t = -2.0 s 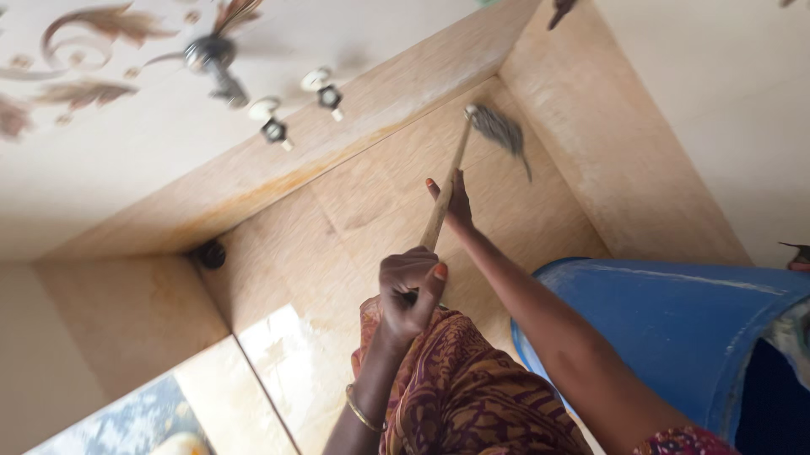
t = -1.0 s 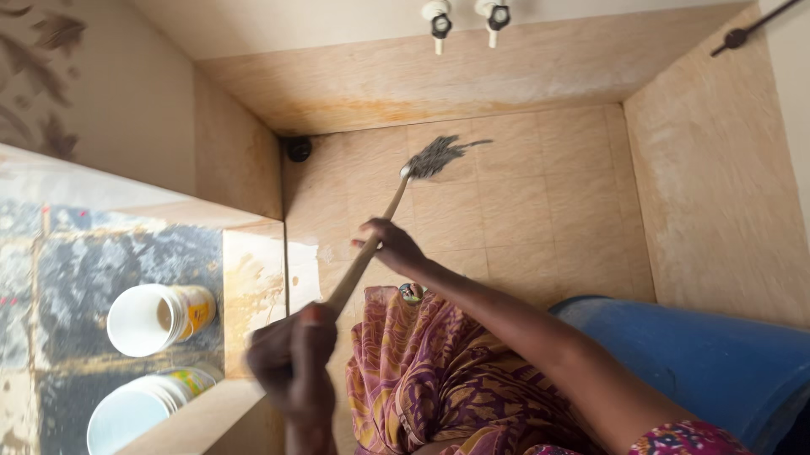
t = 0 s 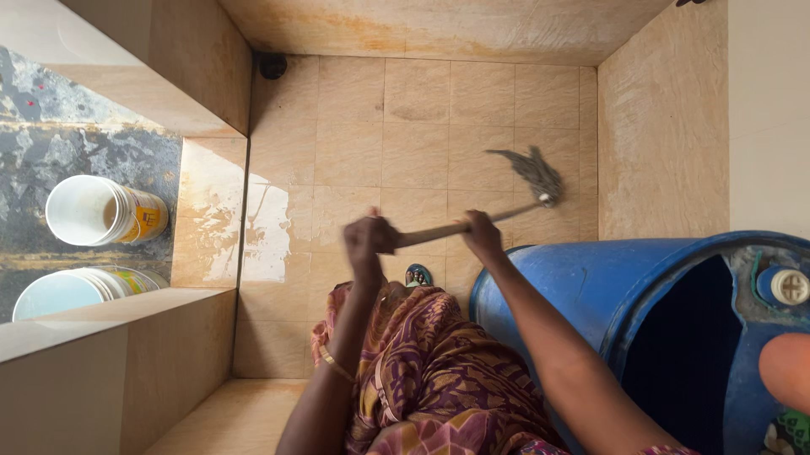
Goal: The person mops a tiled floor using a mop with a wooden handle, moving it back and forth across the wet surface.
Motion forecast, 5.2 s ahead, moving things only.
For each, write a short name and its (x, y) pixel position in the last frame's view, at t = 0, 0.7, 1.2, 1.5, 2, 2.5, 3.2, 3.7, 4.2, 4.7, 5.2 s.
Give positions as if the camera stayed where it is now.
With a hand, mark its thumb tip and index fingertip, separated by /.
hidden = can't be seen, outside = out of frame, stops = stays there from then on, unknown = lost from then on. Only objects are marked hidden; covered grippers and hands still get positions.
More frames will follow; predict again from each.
string mop with wooden handle: (487, 220) (396, 228) (234, 277) (222, 300) (295, 277) (438, 207) (438, 196) (287, 203) (244, 213) (336, 171) (468, 114)
left hand: (372, 213)/(381, 244) (294, 270)/(308, 312) (173, 381)/(203, 428) (80, 431)/outside outside (277, 220)/(290, 256) (340, 208)/(344, 250) (128, 287)/(175, 320) outside/(87, 365) (79, 298)/(141, 299) (312, 142)/(341, 165)
right hand: (456, 222)/(466, 214) (383, 226)/(378, 223) (240, 295)/(250, 290) (227, 330)/(244, 318) (283, 302)/(285, 293) (411, 219)/(414, 215) (410, 194)/(450, 182) (278, 225)/(309, 193) (244, 260)/(246, 245) (310, 222)/(319, 204) (442, 146)/(446, 137)

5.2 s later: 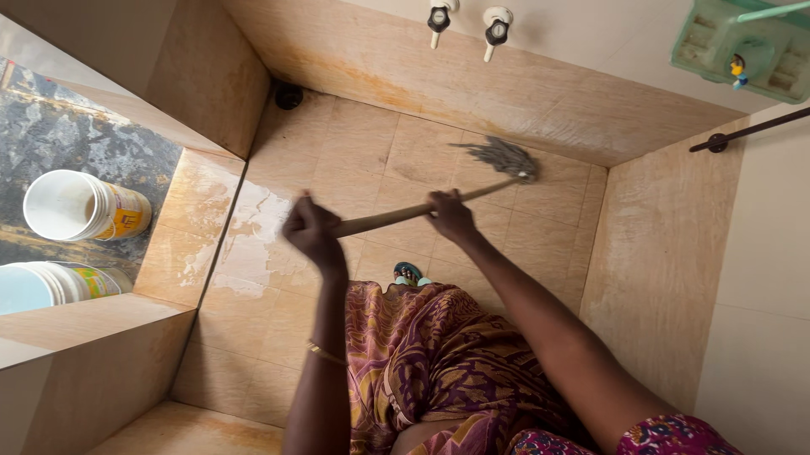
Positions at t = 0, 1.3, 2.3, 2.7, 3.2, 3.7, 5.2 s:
string mop with wooden handle: (456, 200) (342, 243) outside outside outside (212, 423) (210, 403)
left hand: (303, 194)/(324, 222) (244, 321)/(280, 361) outside outside outside outside outside
right hand: (425, 215)/(431, 208) (336, 239)/(340, 233) outside outside outside (242, 403)/(246, 390) (235, 409)/(232, 398)

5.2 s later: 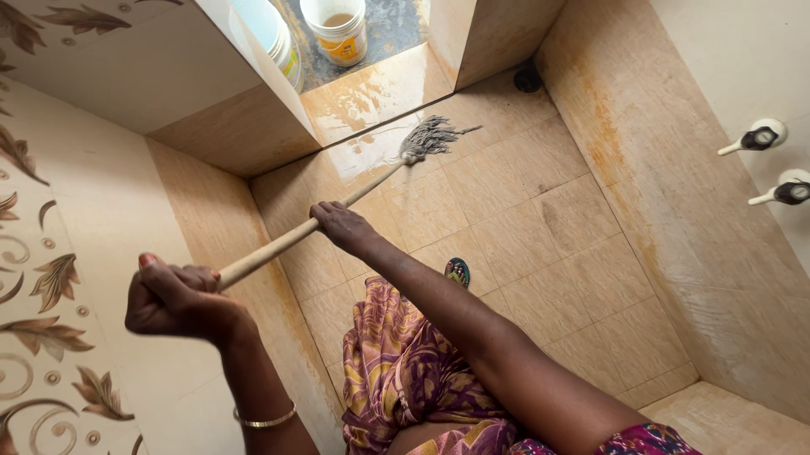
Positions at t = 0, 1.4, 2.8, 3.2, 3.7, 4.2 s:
string mop with wooden handle: (339, 207) (518, 242) (396, 209) (471, 223) (518, 239) (423, 206)
left hand: (139, 261)/(185, 298) (426, 182)/(428, 212) (198, 192)/(216, 228) (340, 183)/(353, 212) (416, 206)/(415, 231) (273, 185)/(284, 217)
right hand: (314, 226)/(318, 217) (487, 243)/(491, 237) (354, 227)/(367, 217) (436, 234)/(449, 227) (482, 241)/(500, 224) (395, 214)/(411, 186)

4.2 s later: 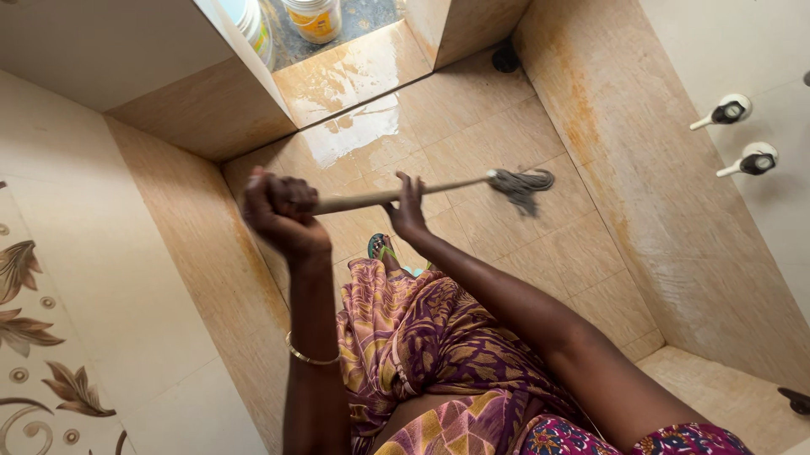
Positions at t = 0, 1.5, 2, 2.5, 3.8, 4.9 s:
string mop with wooden handle: (411, 193) (406, 213) (478, 227) (381, 224) (422, 191) (339, 205)
left hand: (257, 174)/(269, 207) (246, 186)/(269, 220) (377, 205)/(383, 233) (274, 221)/(294, 276) (326, 210)/(334, 253) (291, 234)/(289, 269)
right hand: (381, 203)/(397, 173) (375, 221)/(379, 223) (438, 221)/(447, 233) (347, 216)/(357, 229) (387, 197)/(404, 209) (297, 218)/(321, 222)

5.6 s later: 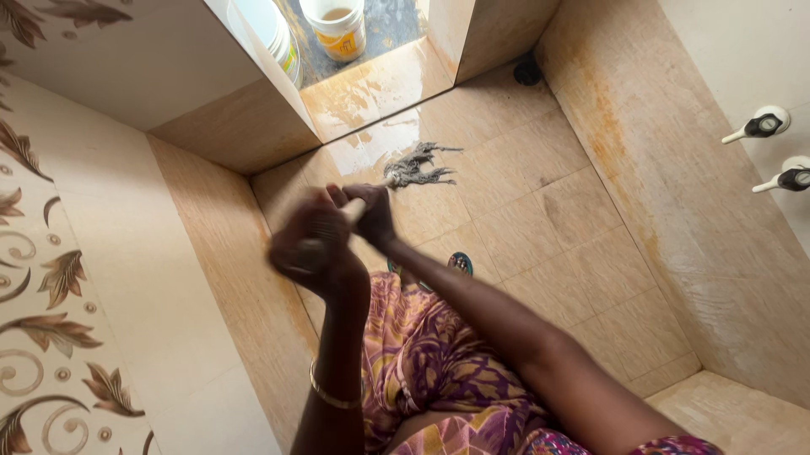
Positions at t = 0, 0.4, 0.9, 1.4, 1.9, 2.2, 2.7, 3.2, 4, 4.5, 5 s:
string mop with wooden handle: (363, 202) (365, 207) (365, 186) (369, 195) (350, 189) (352, 191) (338, 186) (346, 189) (332, 212) (339, 204) (400, 218)
left hand: (343, 193)/(352, 216) (345, 197)/(356, 208) (347, 165)/(360, 194) (386, 223)/(349, 231) (320, 176)/(315, 204) (311, 215)/(296, 244) (259, 187)/(248, 220) (253, 171)/(267, 222) (189, 234)/(230, 269) (164, 187)/(201, 231) (258, 188)/(279, 218)
right hand: (326, 198)/(340, 205) (337, 195)/(352, 207) (343, 187)/(353, 186) (346, 215)/(360, 196) (329, 194)/(340, 188) (320, 188)/(342, 194) (314, 196)/(327, 193) (313, 192)/(336, 196) (307, 219)/(318, 221) (315, 205)/(320, 213) (374, 222)/(379, 227)

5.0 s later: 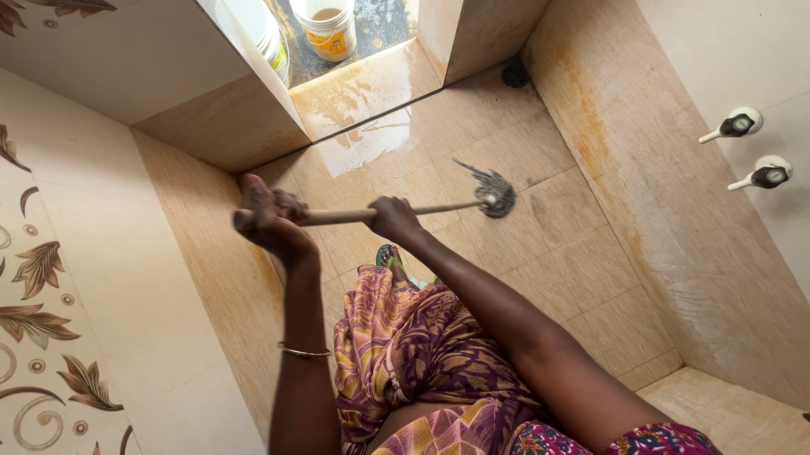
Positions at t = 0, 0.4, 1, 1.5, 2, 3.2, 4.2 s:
string mop with wooden handle: (390, 212) (397, 220) (285, 220) (298, 198) (388, 158) (442, 141) (468, 157)
left hand: (249, 179)/(270, 208) (280, 198)/(289, 234) (219, 241)/(255, 282) (206, 246)/(242, 289) (328, 188)/(349, 209) (408, 169)/(418, 188) (425, 215)/(435, 217)
right hand: (365, 217)/(370, 223) (371, 207)/(379, 218) (257, 241)/(276, 239) (273, 228)/(287, 225) (366, 173)/(377, 173) (423, 172)/(425, 157) (435, 193)/(444, 193)

